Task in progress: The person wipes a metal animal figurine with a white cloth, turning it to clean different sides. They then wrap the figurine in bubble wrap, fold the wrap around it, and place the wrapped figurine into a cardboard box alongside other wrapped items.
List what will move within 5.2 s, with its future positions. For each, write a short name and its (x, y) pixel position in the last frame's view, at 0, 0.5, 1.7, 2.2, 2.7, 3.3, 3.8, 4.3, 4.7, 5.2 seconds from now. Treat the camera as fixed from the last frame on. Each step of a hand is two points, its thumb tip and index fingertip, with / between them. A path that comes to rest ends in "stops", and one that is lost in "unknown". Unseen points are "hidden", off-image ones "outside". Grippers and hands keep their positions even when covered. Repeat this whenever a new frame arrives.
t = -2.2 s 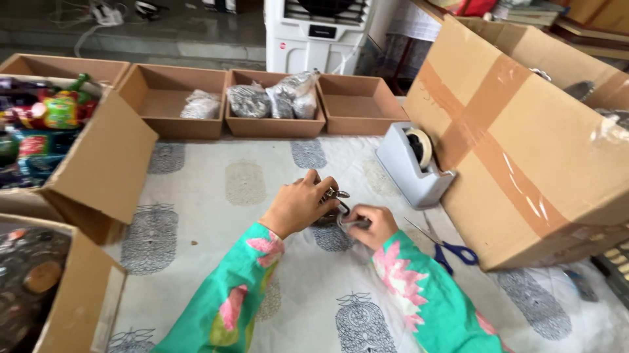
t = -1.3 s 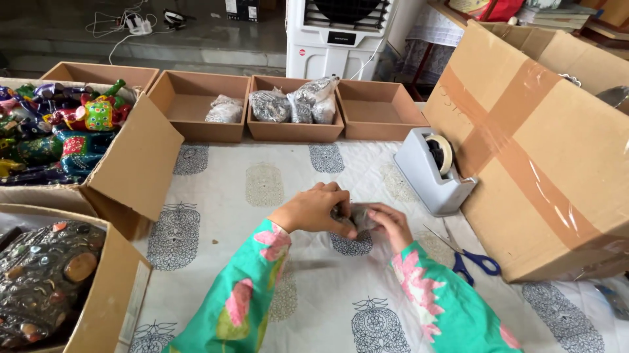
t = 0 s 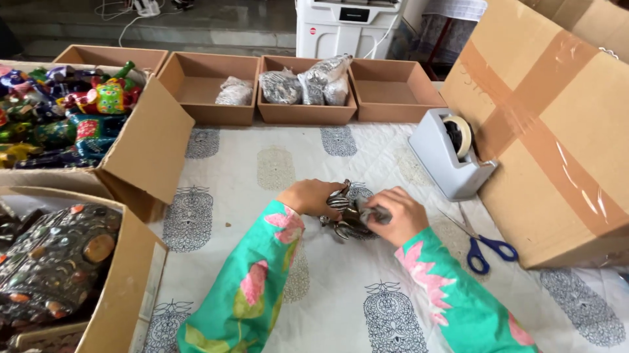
metal animal figurine: (344, 216) (345, 215) (349, 215) (348, 215) (350, 218) (356, 218) (356, 216) (357, 213) (352, 215) (348, 219)
small white cloth: (374, 215) (367, 213) (358, 201) (358, 198) (360, 202) (364, 203) (373, 201) (383, 200) (368, 201) (365, 204)
left hand: (337, 222)/(344, 186) (320, 230)/(341, 189) (332, 236)/(339, 190) (328, 234)/(340, 188) (331, 229)/(339, 183) (337, 212)/(340, 187) (339, 208)/(342, 191) (335, 210)/(342, 189) (330, 215)/(340, 185) (328, 225)/(338, 183)
right hand: (372, 216)/(371, 207) (368, 218)/(357, 205) (372, 213)/(357, 199) (372, 210)/(359, 200) (362, 212)/(353, 202) (377, 211)/(367, 200) (374, 201)/(370, 194) (388, 201)/(383, 191) (373, 207)/(370, 199) (364, 211)/(360, 200)

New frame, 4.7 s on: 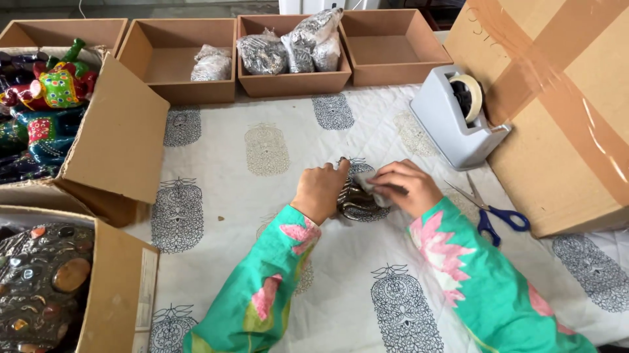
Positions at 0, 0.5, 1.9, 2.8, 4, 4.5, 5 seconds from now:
small white cloth: (372, 186) (367, 191) (393, 185) (386, 193) (379, 187) (445, 161) (445, 161)
left hand: (331, 200)/(340, 166) (330, 210)/(337, 164) (352, 197)/(330, 184) (356, 190)/(333, 174) (355, 189)/(331, 175) (354, 209)/(332, 163) (346, 191)/(337, 168)
right hand: (377, 190)/(374, 182) (368, 196)/(363, 184) (391, 181)/(389, 170) (385, 194)/(380, 183) (374, 198)/(373, 184) (386, 186)/(389, 152) (372, 194)/(369, 186)

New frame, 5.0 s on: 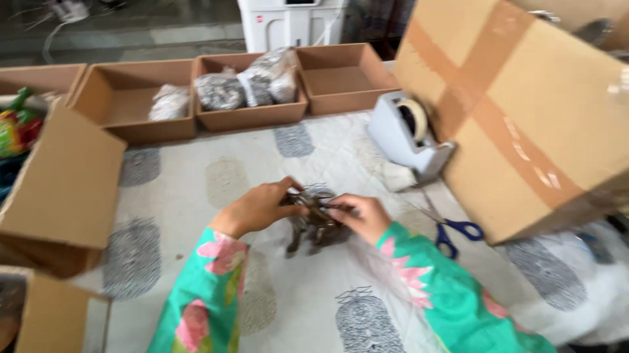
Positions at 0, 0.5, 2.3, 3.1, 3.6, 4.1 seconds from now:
metal animal figurine: (314, 221) (316, 212) hidden hidden (279, 211) (298, 215)
left hand: (306, 212)/(297, 190) (299, 200)/(295, 186) unknown
right hand: (334, 211)/(332, 204) (626, 228)/(620, 221) (523, 351)/(532, 339) outside outside (615, 351)/(603, 337)

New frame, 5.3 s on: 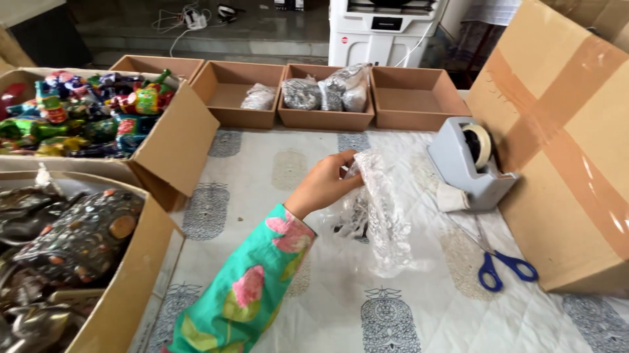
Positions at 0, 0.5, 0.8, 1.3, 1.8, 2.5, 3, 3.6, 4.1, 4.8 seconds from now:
clear bubble wrap sheet: (381, 211) (368, 199) (366, 202) (386, 207) (352, 183) (373, 188) (359, 190) (370, 170) (366, 191) (386, 174)
left hand: (366, 178)/(365, 162) (349, 168)/(348, 149) (350, 169)/(350, 147) (362, 175)/(363, 168) (339, 131)/(340, 122) (318, 165)/(324, 149) (311, 163)/(316, 151) (361, 171)/(344, 121) (355, 148)/(350, 146) (342, 161)/(335, 131)

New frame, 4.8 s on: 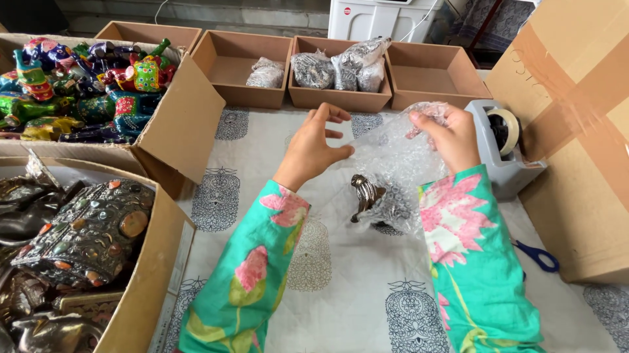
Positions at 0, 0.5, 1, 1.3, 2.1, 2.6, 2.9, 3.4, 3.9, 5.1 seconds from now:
clear bubble wrap sheet: (401, 169) (416, 162) (401, 167) (432, 159) (376, 206) (383, 195) (376, 192) (370, 197) (369, 205) (368, 197)
left hand: (353, 154)/(346, 120) (354, 128)/(333, 109) (363, 143)/(325, 106) (397, 198)/(375, 135) (374, 171)/(367, 140) (347, 165)/(348, 141) (328, 155)/(330, 136) (324, 149)/(325, 127) (341, 148)/(343, 128) (349, 146)/(333, 105)
right hand: (414, 116)/(414, 116) (442, 102)/(441, 101) (428, 113)/(429, 112) (471, 92)/(473, 90) (380, 186)/(370, 140) (402, 159)/(403, 156) (412, 153)/(413, 153) (402, 188)/(399, 142) (367, 160)/(361, 157) (374, 183)/(369, 134)

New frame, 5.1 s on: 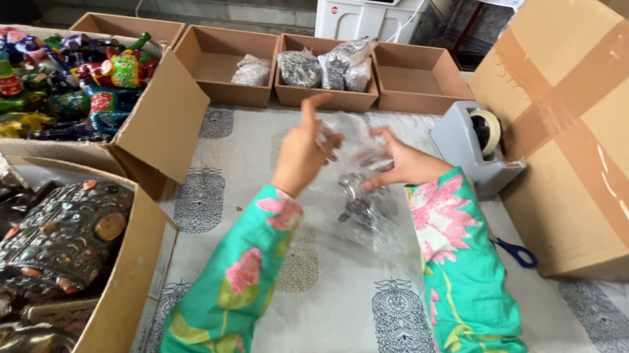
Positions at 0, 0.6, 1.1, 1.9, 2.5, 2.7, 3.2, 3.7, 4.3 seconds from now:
clear bubble wrap sheet: (362, 191) (341, 201) (370, 218) (356, 197) (361, 207) (378, 208) (373, 212) (367, 213) (353, 218)
left hand: (343, 140)/(328, 99) (315, 133)/(295, 104) (322, 152)/(306, 123) (320, 160)/(307, 141) (376, 177)/(359, 144) (380, 214)/(350, 157) (362, 218)/(335, 161) (305, 165)/(301, 159) (307, 160)/(304, 137)
right hand: (368, 177)/(363, 128) (351, 211)/(355, 161) (442, 237)/(425, 230) (380, 217)/(373, 200) (379, 215)/(381, 182) (404, 198)/(405, 169) (400, 202)/(418, 166) (379, 243)/(375, 195) (375, 267)/(362, 213)

